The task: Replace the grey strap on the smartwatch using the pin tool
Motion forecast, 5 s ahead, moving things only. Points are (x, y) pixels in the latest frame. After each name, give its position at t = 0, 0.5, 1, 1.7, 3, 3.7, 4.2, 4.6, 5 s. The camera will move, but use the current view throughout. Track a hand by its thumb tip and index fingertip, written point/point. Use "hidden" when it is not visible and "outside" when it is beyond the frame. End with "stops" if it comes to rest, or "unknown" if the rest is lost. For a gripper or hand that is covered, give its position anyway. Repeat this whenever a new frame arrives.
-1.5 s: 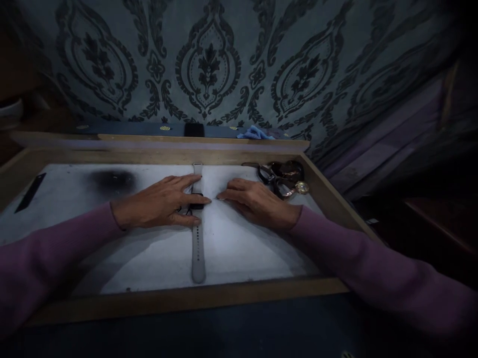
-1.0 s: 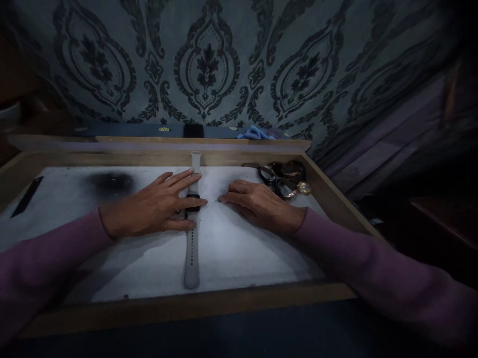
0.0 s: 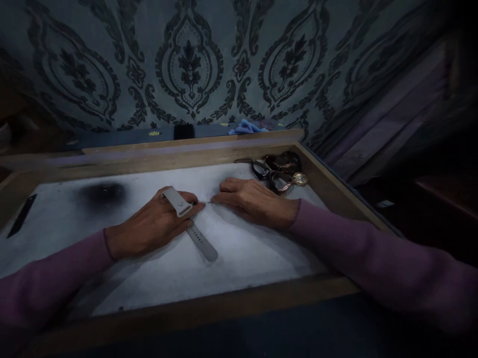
smartwatch with grey strap: (186, 215) (185, 214) (183, 212) (182, 212) (181, 213) (183, 210) (181, 204) stops
left hand: (194, 217)/(203, 212) (193, 215)/(205, 208) (192, 215)/(201, 209) (190, 214)/(201, 209) (193, 214)/(201, 209) (186, 213)/(200, 203) (191, 207)/(195, 209) stops
right hand: (223, 201)/(213, 204) (223, 201)/(212, 205) (221, 202)/(212, 204) (222, 203)/(212, 204) (221, 200)/(206, 205) (223, 200)/(207, 205) (211, 202)/(198, 205) (211, 203)/(198, 208) (211, 205)/(195, 211)

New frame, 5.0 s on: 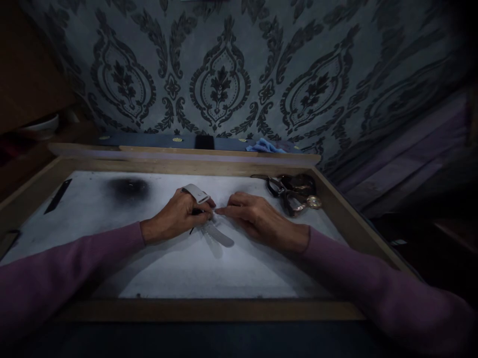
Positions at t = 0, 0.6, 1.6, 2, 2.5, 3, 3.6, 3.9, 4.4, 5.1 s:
smartwatch with grey strap: (199, 208) (199, 207) (197, 204) (196, 203) (194, 210) (188, 200) stops
small metal pin tool: hidden (217, 209) (221, 203) (226, 195) (220, 198) (226, 195) (227, 193) (233, 187) (228, 195) (226, 201)
right hand: (230, 212)/(214, 216) (228, 210)/(212, 212) (221, 196)/(229, 203) (216, 195)/(221, 196) (218, 192)/(222, 196) (224, 189)/(230, 194) (224, 186)/(228, 194) (226, 182)/(229, 195) (222, 189)/(224, 203) (223, 198)/(225, 208)

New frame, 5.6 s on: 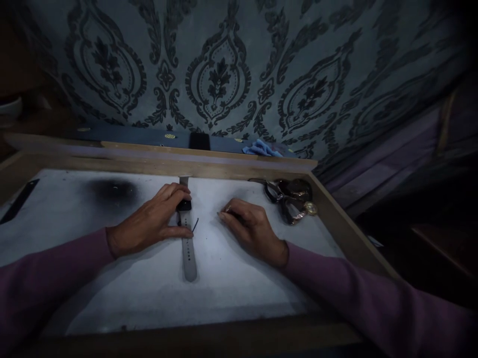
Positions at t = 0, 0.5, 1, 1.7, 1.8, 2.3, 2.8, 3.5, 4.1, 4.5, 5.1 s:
smartwatch with grey strap: (185, 206) (185, 205) (183, 203) (182, 202) (182, 202) (183, 201) (182, 202) (190, 198) (197, 204) stops
small metal pin tool: (223, 210) (225, 207) (225, 208) (226, 202) (226, 203) (221, 215) (223, 206) (230, 204) (233, 226) (227, 225) (224, 223)
left hand: (196, 233)/(193, 204) (195, 233)/(194, 204) (190, 231)/(191, 203) (191, 232)/(192, 195) (191, 233)/(192, 196) (191, 232)/(191, 196) (191, 232)/(190, 197) (189, 227)/(192, 204) (204, 217)/(219, 218) (204, 219)/(218, 218) (207, 221)/(214, 220)
right hand: (220, 209)/(227, 223) (220, 207)/(228, 222) (222, 209)/(229, 221) (220, 204)/(226, 217) (220, 204)/(226, 217) (217, 216)/(223, 228) (216, 203)/(223, 217) (223, 205)/(228, 216) (233, 227)/(233, 230) (229, 227)/(229, 230) (228, 226)/(229, 231)

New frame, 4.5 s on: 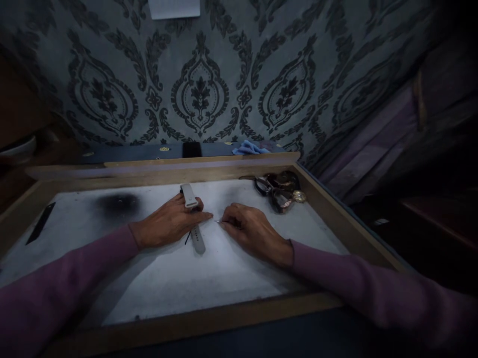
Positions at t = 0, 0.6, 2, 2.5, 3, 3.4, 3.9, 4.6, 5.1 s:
small metal pin tool: (222, 222) (219, 220) (218, 219) (217, 219) (217, 216) (211, 218) (208, 219) (210, 214) (218, 205)
left hand: (200, 218)/(213, 216) (201, 219)/(209, 218) (200, 220)/(209, 218) (201, 218)/(207, 221) (200, 217)/(207, 218) (200, 217)/(203, 220) (200, 218)/(201, 225) (202, 215)/(200, 227) (208, 219)/(211, 227)
right hand: (224, 223)/(225, 226) (222, 223)/(224, 226) (223, 221)/(223, 227) (221, 218)/(222, 225) (220, 216)/(220, 222) (215, 218)/(218, 223) (214, 220)/(216, 225) (209, 208)/(216, 213) (212, 207)/(218, 212)

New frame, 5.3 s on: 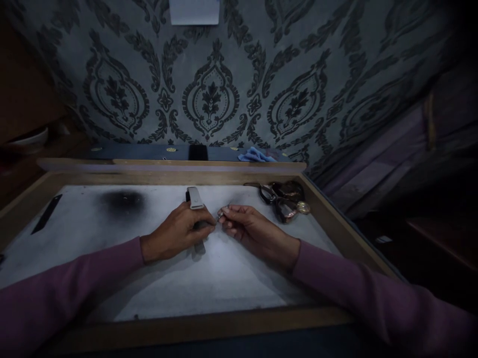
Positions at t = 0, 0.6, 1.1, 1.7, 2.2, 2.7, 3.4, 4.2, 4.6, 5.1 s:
small metal pin tool: (223, 213) (224, 213) (220, 216) (221, 222) (228, 225) stops
left hand: (213, 225)/(216, 229) (200, 232)/(205, 223) (200, 233)/(204, 226) (201, 233)/(210, 232) (191, 235)/(217, 238) stops
right hand: (218, 210)/(223, 216) (216, 208)/(223, 219) (215, 215)/(220, 226) (220, 222)/(224, 231) (226, 228)/(226, 228) (223, 228)/(224, 229) (221, 227)/(224, 228) (222, 227)/(225, 228) (225, 228)/(227, 231) (224, 229)/(226, 233)

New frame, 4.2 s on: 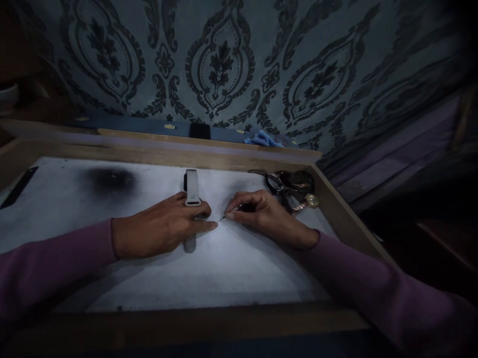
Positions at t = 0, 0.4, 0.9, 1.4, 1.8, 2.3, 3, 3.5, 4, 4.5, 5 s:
left hand: (185, 222)/(216, 229) (184, 222)/(216, 230) (184, 222)/(216, 231) (186, 222)/(216, 231) (186, 221)/(215, 230) (186, 221)/(213, 232) (185, 221)/(214, 231) (184, 222)/(216, 232) (188, 220)/(214, 233) (207, 218)/(211, 225) (207, 218)/(208, 226)
right hand: (223, 215)/(226, 216) (226, 218)/(227, 221) (224, 218)/(226, 223) (224, 218)/(226, 222) (224, 218)/(226, 222) (226, 220)/(227, 224) (228, 219)/(227, 225) (225, 221)/(226, 226) (224, 220)/(225, 226) stops

